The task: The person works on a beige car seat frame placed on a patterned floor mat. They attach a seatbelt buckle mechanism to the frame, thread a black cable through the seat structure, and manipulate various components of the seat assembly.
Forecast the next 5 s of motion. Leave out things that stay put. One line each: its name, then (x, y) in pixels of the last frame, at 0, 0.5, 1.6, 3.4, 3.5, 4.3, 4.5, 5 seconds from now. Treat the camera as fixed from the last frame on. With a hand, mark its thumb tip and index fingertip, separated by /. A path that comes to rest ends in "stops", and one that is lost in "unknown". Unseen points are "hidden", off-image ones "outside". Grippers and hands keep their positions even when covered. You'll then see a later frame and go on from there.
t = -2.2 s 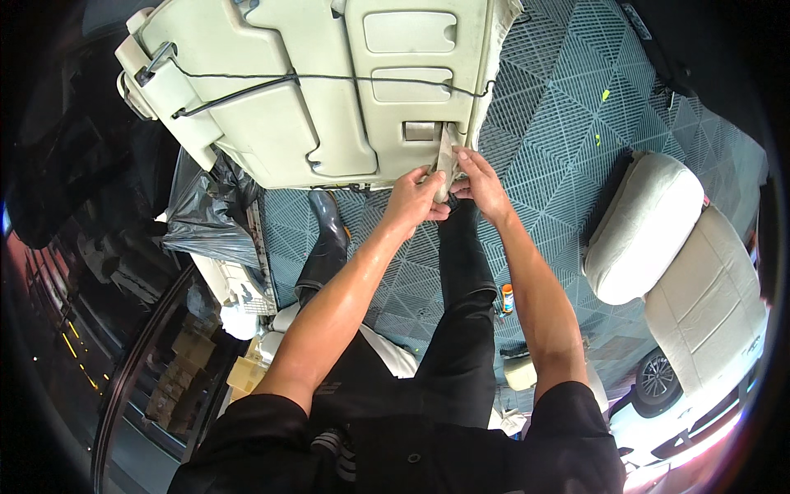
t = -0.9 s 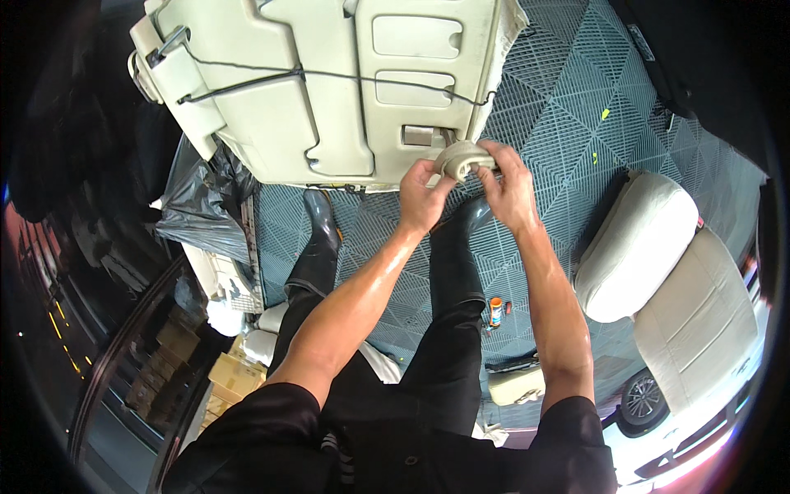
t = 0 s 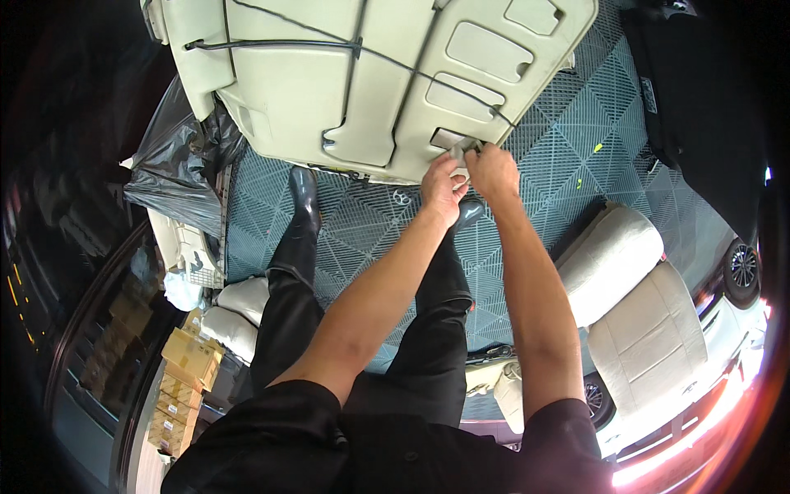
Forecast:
beige seatbelt buckle with strap: (462, 161) (470, 158) (470, 151) (459, 146) (460, 146) (452, 142) stops
left hand: (454, 160)/(453, 153) (454, 157)/(455, 157) (475, 167)/(472, 153) (459, 154)/(464, 145) (460, 152)/(465, 143) (456, 133)/(461, 136) (455, 134)/(458, 134) (460, 139)/(445, 124)
right hand: (474, 154)/(485, 161) (478, 156)/(478, 156) (475, 152)/(484, 163) (463, 153)/(458, 148) (462, 154)/(457, 149) (454, 155)/(449, 159) (457, 148)/(446, 148) (451, 150)/(446, 151)

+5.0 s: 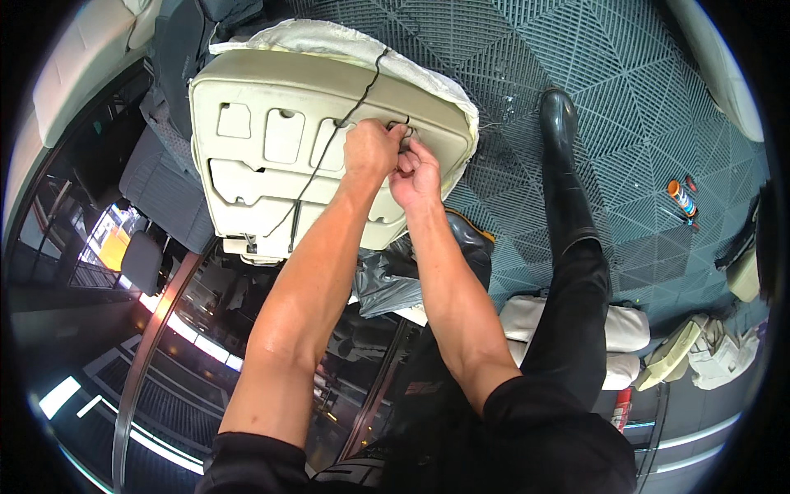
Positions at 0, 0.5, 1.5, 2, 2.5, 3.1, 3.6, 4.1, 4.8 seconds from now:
left hand: (403, 130)/(383, 142) (395, 137)/(379, 158) (401, 137)/(383, 157) (395, 158)/(399, 135) (394, 161)/(404, 138) (390, 229)/(390, 221) (393, 178)/(386, 181) (419, 153)/(401, 130) (406, 159)/(401, 138)
right hand: (414, 140)/(416, 144) (402, 142)/(397, 152) (439, 137)/(418, 145) (430, 127)/(419, 142) (421, 139)/(417, 147) (406, 144)/(410, 153) (423, 144)/(422, 152) (435, 128)/(441, 117) (419, 154)/(412, 126)

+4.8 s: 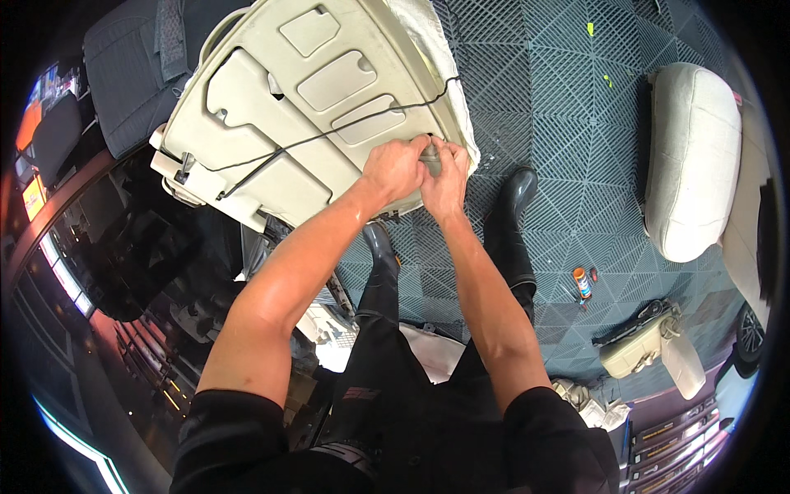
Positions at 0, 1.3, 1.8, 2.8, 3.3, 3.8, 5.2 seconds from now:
left hand: (419, 165)/(422, 145) (375, 190)/(363, 183) outside outside (468, 435)/(488, 427) (408, 471)/(432, 461) (442, 432)/(433, 413)
right hand: (424, 166)/(435, 141) (494, 196)/(511, 196) (655, 315)/(652, 314) (604, 405)/(609, 394) (606, 423)/(614, 408) (601, 423)/(606, 408) unknown

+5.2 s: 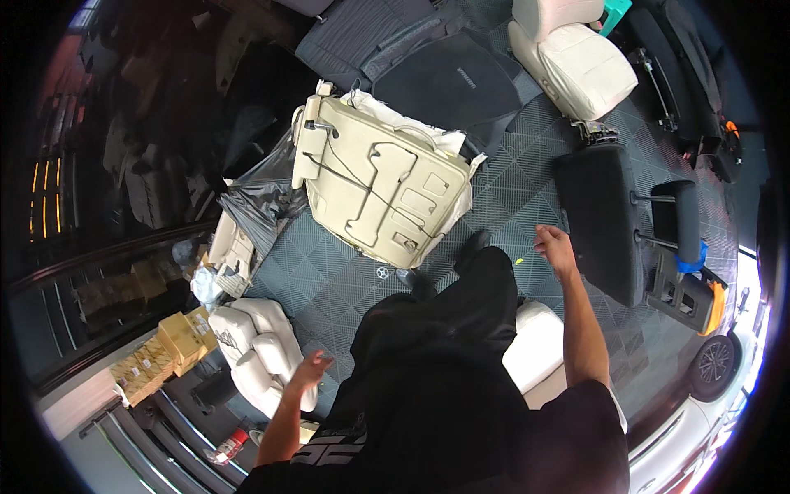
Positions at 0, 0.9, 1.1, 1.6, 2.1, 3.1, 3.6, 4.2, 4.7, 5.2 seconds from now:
white seat cover with hooks: (413, 127) (406, 120) (396, 112) (385, 103) (391, 110) (383, 99) (376, 115) (372, 116) (360, 100) (415, 120)
left hand: (326, 360)/(319, 352) (352, 105)/(346, 98) (344, 94)/(343, 93) (268, 114)/(266, 116) (317, 110)/(316, 105) (350, 100)/(354, 96) (365, 116)/(356, 111) (359, 116)/(354, 109) (386, 131)/(387, 121) (382, 126)/(385, 125)
right hand: (538, 228)/(534, 231) (459, 149)/(460, 148) (455, 150)/(456, 152) (486, 150)/(476, 164) (445, 160)/(451, 162) (411, 116)/(416, 105) (398, 116)/(397, 114) (397, 127)/(402, 126) (397, 120)/(395, 121) (436, 143)/(452, 141)

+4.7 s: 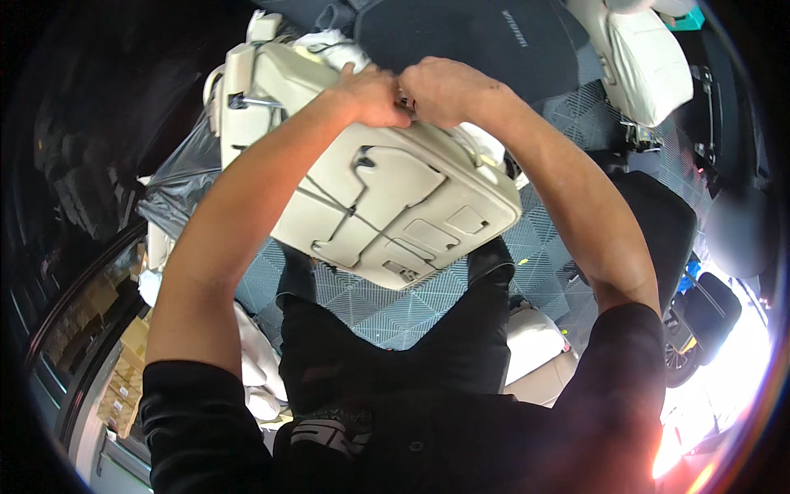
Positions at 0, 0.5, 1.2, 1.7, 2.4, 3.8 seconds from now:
white seat cover with hooks: (352, 59) (443, 115) (461, 125) (479, 140) (428, 107) (387, 80)
left hand: (391, 113)/(392, 89) (385, 102)/(390, 101) (410, 111)/(399, 92) (492, 144)/(483, 135) (497, 190)/(503, 180) (267, 135)/(272, 131)
right hand: (426, 104)/(416, 100) (477, 139)/(493, 130) (550, 165)/(545, 170) (503, 178)/(503, 187) (521, 187)/(515, 185) (484, 159)/(492, 156)

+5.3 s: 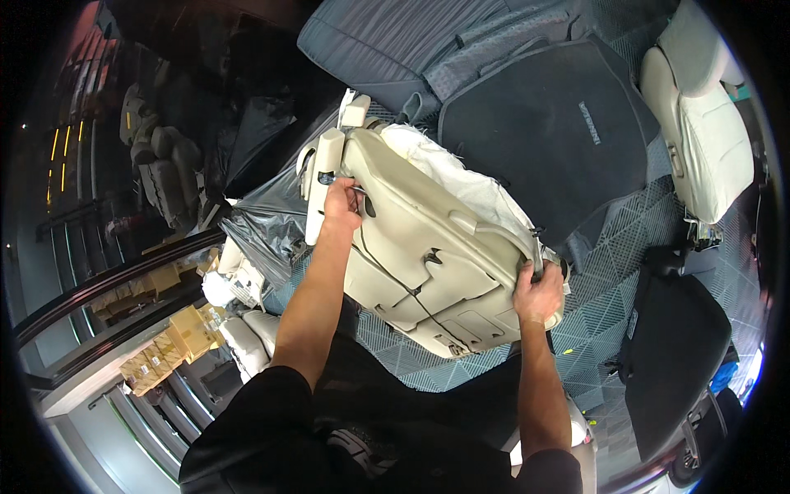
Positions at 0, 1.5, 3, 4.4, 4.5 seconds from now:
thin black elastic cord: (410, 293) (403, 290) (509, 225) (396, 403) (408, 407)
white seat cover with hooks: (463, 182) (463, 182) (506, 193) stops
left hand: (347, 179)/(347, 184) (345, 180)/(329, 182) (393, 408)/(397, 386) (378, 413)/(382, 420) (379, 416)/(382, 422)
right hand: (527, 263)/(541, 265) (528, 262)/(541, 263) (511, 262)/(510, 289) (532, 334)/(539, 323) (527, 325)/(531, 317)

